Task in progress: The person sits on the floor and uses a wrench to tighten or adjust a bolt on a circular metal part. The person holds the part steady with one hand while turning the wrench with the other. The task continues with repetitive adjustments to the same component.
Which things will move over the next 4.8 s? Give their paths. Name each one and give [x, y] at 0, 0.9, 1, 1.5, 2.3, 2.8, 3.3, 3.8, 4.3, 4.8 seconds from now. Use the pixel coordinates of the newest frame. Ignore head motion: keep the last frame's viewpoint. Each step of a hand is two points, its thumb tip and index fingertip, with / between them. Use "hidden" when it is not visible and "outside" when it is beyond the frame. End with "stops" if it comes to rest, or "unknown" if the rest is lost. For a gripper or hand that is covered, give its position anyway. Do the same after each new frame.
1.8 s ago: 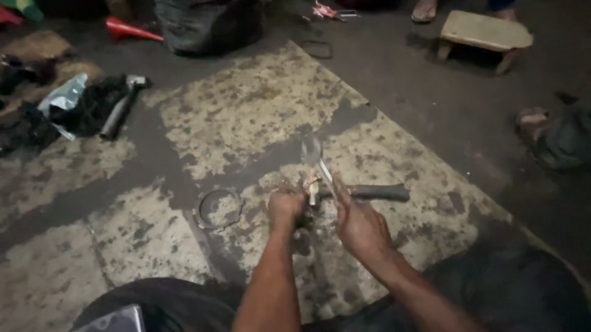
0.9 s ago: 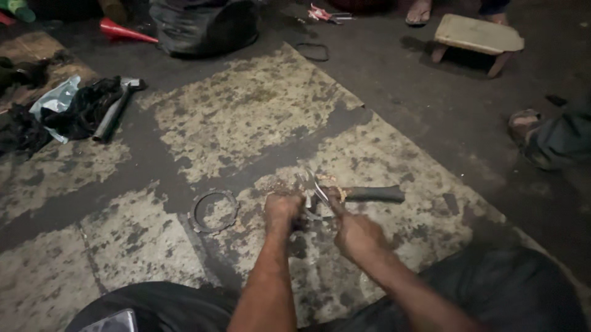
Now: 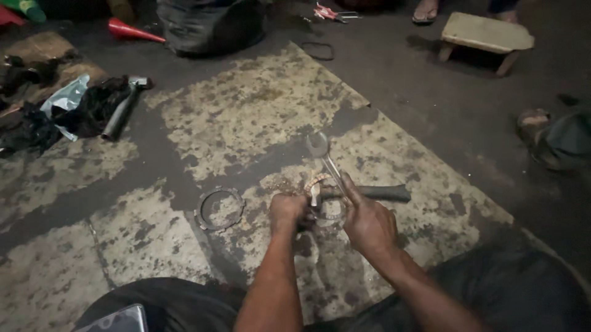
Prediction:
silver open-end wrench: [333, 172] [335, 196] [332, 179] [338, 161] [327, 193] [330, 189] [336, 164] [322, 191] [332, 170] [329, 191]
left hand: [304, 202]/[304, 208] [303, 198]/[300, 199] [302, 200]/[300, 201] [304, 200]/[305, 199] [303, 199]/[304, 201] [302, 198]/[301, 202] [302, 198]/[300, 202] [304, 196]/[300, 203] [303, 195]/[300, 197] [303, 193]/[302, 201]
right hand: [352, 209]/[347, 181] [347, 216]/[345, 189] [349, 208]/[346, 182] [351, 206]/[348, 180] [341, 217]/[333, 190] [344, 207]/[339, 185] [350, 198]/[350, 168] [341, 220]/[332, 192] [350, 208]/[346, 178] [348, 223]/[339, 190]

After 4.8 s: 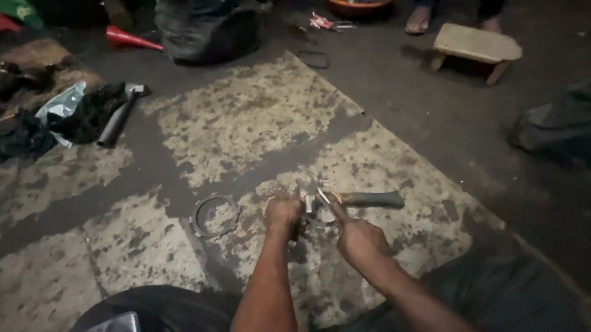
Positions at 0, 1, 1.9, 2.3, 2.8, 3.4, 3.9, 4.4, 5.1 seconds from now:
silver open-end wrench: [324, 196] [319, 192] [356, 187] [357, 184] [331, 194] [328, 206] [325, 204] [321, 200] [321, 199]
copper-lined clutch plate ring: [319, 207] [318, 208] [318, 219] [324, 208] [312, 204] [314, 214] stops
left hand: [298, 199]/[297, 206] [296, 203]/[293, 209] [305, 192]/[304, 196] [301, 192]/[300, 202] [289, 197]/[287, 203] stops
right hand: [343, 228]/[333, 195] [350, 231]/[332, 195] [338, 202]/[340, 202] [344, 204]/[348, 199] [348, 224]/[346, 209] [342, 229]/[336, 206] [334, 224]/[328, 196] stops

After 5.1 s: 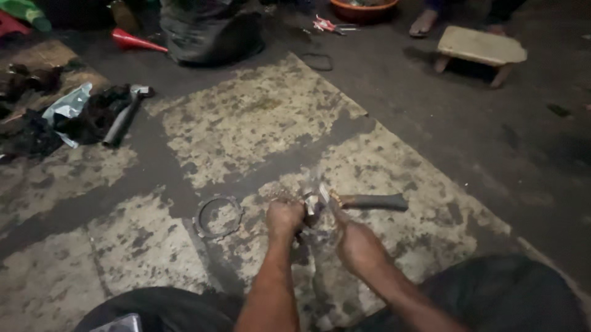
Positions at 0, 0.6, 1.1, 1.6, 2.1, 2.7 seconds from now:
silver open-end wrench: [326, 197] [332, 185] [326, 200] [325, 177] [327, 204] [342, 171]
right hand: [341, 226]/[336, 196] [347, 225]/[343, 192] [339, 229]/[331, 201] [340, 224]/[340, 188] [338, 223]/[336, 194] [349, 215]/[356, 182]

